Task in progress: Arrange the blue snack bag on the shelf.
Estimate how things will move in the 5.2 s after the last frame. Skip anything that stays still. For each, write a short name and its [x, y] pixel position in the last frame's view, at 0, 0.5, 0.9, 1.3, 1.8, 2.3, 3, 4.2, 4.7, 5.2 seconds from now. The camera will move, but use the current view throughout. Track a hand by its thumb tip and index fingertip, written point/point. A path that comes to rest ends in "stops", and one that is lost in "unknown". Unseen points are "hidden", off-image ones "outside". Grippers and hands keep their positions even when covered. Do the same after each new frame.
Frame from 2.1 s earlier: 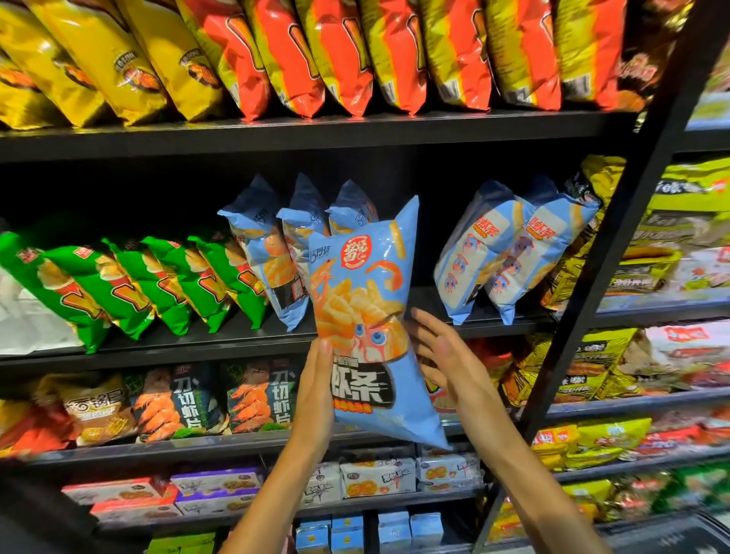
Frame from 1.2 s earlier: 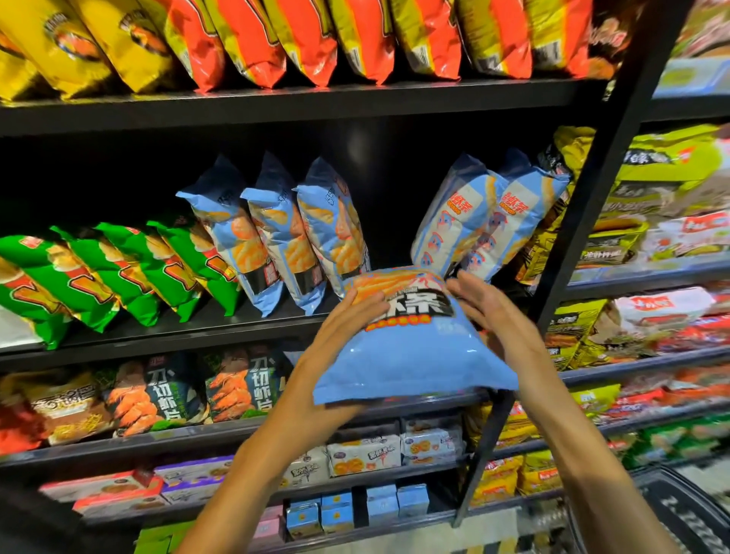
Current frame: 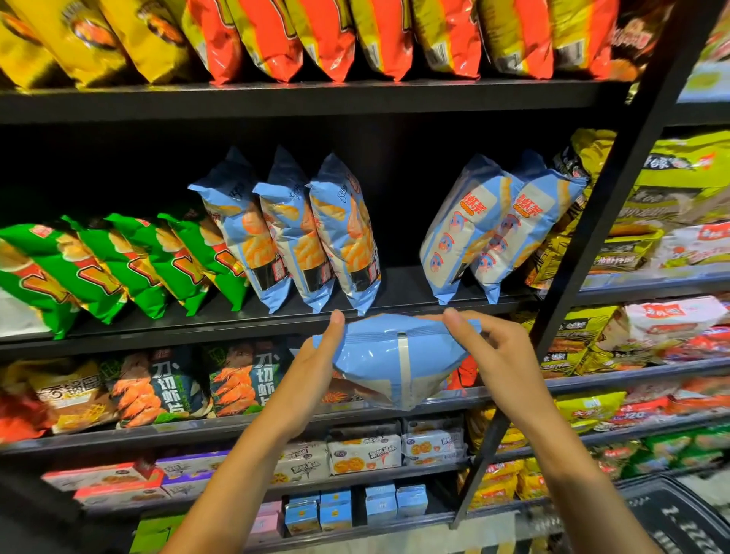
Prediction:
blue shrimp snack bag: [397, 356] [416, 344] [409, 332] [398, 274] [383, 231] [431, 200] [418, 212] [415, 224] stops
blue shrimp snack bag: [346, 234] [346, 234] [346, 234] [346, 234] [346, 234] [346, 234] [346, 234] [359, 228] [338, 229] [288, 263]
left hand: [339, 312]/[358, 328] [368, 328]/[400, 315] [392, 366]/[404, 310] [360, 309]/[345, 248] [383, 288]/[372, 241] [427, 255]/[395, 203] [420, 264]/[403, 224] [308, 295]/[313, 249] [339, 292]/[311, 239] [288, 285]/[276, 256]
right hand: [449, 315]/[428, 322] [508, 301]/[463, 292] [441, 339]/[441, 292] [427, 329]/[456, 254] [447, 294]/[464, 241] [447, 262]/[498, 230] [448, 268]/[484, 232] [347, 253]/[379, 228] [342, 282]/[376, 239] [342, 305]/[347, 271]

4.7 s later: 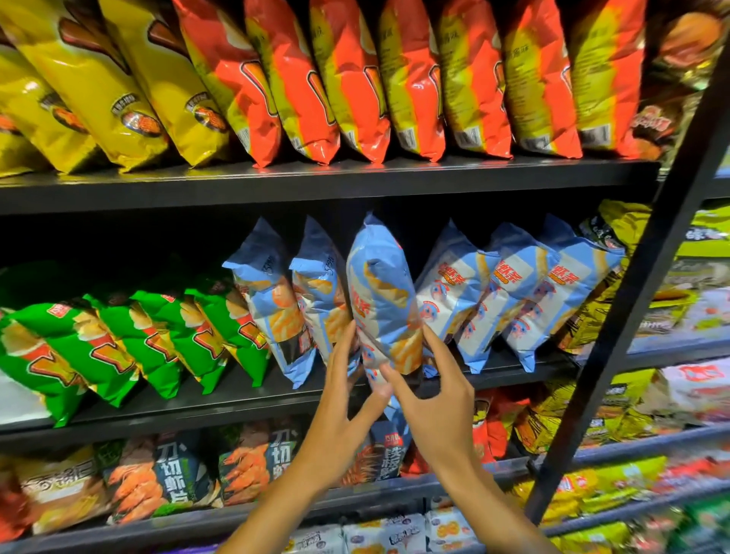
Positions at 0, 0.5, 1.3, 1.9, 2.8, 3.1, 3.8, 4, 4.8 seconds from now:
blue shrimp snack bag: [382, 308] [329, 345] [360, 427] [366, 462] [374, 472] [372, 472] [363, 477] [357, 461] [381, 411]
left hand: [390, 382]/[355, 320] [332, 374]/[316, 339] [333, 398]/[323, 383] [342, 440]/[330, 416] [341, 442]/[341, 442] [335, 438]/[330, 443] [301, 413]/[319, 404] [292, 404]/[308, 386] [387, 510]/[349, 405]
right hand: [388, 366]/[422, 319] [393, 395]/[398, 357] [396, 381]/[402, 353] [398, 434]/[391, 405] [404, 440]/[389, 438] [406, 431]/[390, 418] [416, 418]/[397, 381] [372, 472]/[375, 419] [423, 417]/[415, 395]

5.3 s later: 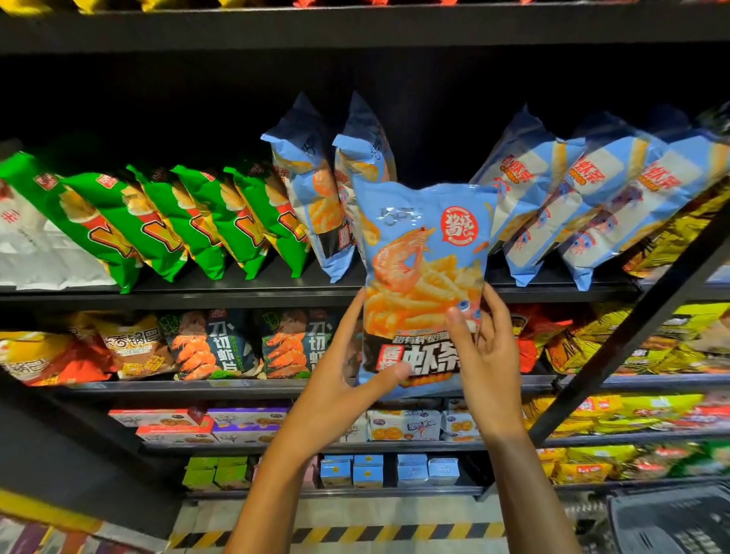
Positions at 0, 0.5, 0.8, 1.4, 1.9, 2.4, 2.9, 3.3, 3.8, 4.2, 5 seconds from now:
blue shrimp snack bag: [424, 286] [371, 290] [380, 284] [496, 312] [514, 311] [508, 328] [489, 324] [496, 331] [502, 290] [474, 250] [463, 160]
left hand: [404, 367]/[372, 288] [330, 312]/[360, 309] [344, 301]/[349, 289] [470, 396]/[478, 301] [487, 356]/[447, 266] [484, 343]/[477, 284] [414, 282]/[459, 292] [413, 283]/[472, 293] [460, 305]/[482, 283] [432, 268]/[398, 205] [465, 222]/[421, 167]
right hand: [449, 312]/[472, 277] [491, 310]/[429, 285] [435, 340]/[439, 283] [553, 318]/[540, 288] [573, 358]/[570, 281] [563, 302]/[557, 301] [545, 318]/[530, 294] [578, 305]/[547, 299] [644, 333]/[549, 289] [518, 311]/[528, 237] [491, 242]/[574, 185]

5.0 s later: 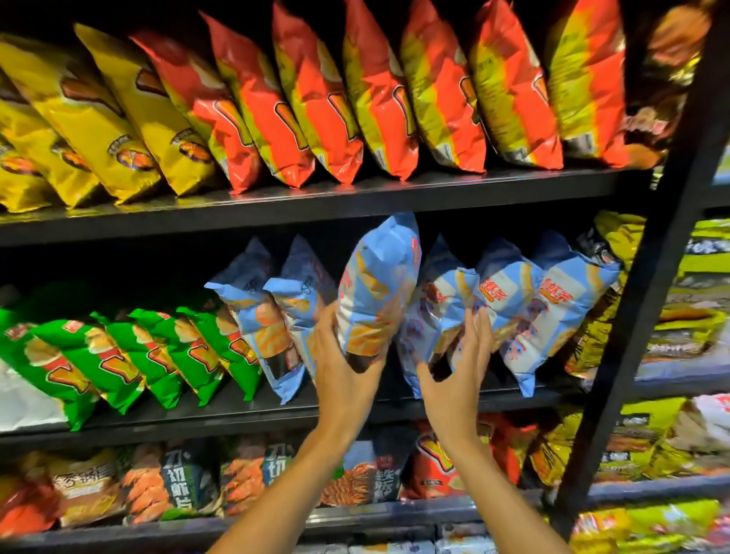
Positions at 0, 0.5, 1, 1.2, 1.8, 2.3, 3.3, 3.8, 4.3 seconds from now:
blue shrimp snack bag: [376, 291] [383, 300] [384, 311] stops
blue shrimp snack bag: [303, 303] [303, 303] [303, 303] [303, 303] [301, 317] [191, 372] [116, 513] [101, 540] outside
left hand: [386, 344]/[339, 301] [390, 352]/[355, 313] [389, 360]/[357, 312] [320, 365]/[305, 321] [260, 387]/[262, 338] [220, 438]/[218, 365] [124, 496]/[163, 431] [112, 539]/[163, 461] [106, 512]/[95, 487]
right hand: [418, 358]/[472, 306] [419, 345]/[445, 307] [410, 352]/[444, 313] [359, 360]/[389, 311] [300, 334]/[329, 318] [222, 442]/[269, 380] [183, 454]/[219, 414] [197, 466]/[221, 443] [148, 534]/[156, 499]

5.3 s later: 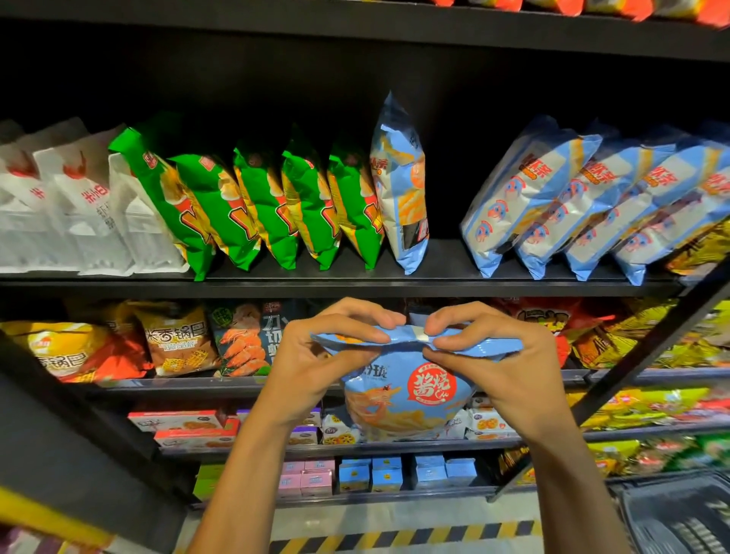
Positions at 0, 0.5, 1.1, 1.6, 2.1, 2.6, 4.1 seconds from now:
blue shrimp snack bag: [408, 379] [399, 385] [389, 336] [397, 294] [408, 294] [350, 286] [475, 175]
left hand: [380, 335]/[389, 329] [353, 305]/[373, 306] [337, 284]/[334, 244] [373, 347]/[353, 286] [389, 380]/[365, 291] [309, 296]/[337, 296] [492, 240]/[444, 187]
right hand: [434, 355]/[438, 350] [466, 301]/[440, 306] [420, 325]/[420, 293] [431, 301]/[427, 276] [445, 287]/[428, 276] [473, 290]/[394, 285] [542, 229]/[579, 195]

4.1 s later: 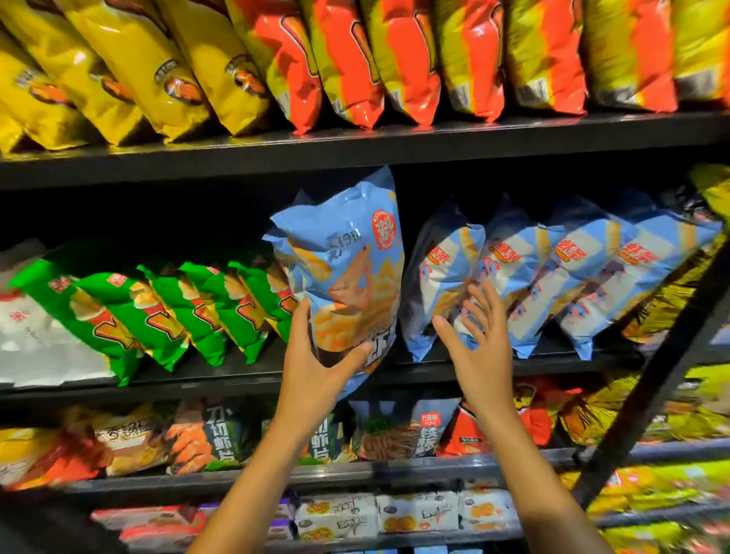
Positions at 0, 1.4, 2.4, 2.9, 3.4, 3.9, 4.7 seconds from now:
blue shrimp snack bag: [346, 280] [360, 267] [334, 269] stops
blue shrimp snack bag: [285, 234] [285, 234] [271, 286] [243, 329] [268, 395] [260, 413] [261, 419]
left hand: [371, 344]/[326, 289] [291, 325]/[286, 281] [266, 352]/[240, 282] [232, 328]/[237, 309] [238, 390]/[269, 357] [258, 375]/[254, 366] [242, 399]/[277, 369]
right hand: [439, 321]/[478, 280] [348, 319]/[375, 274] [283, 342]/[318, 294] [257, 414]/[277, 358] [302, 350]/[316, 321] [306, 371]/[317, 330] [310, 359]/[301, 348]

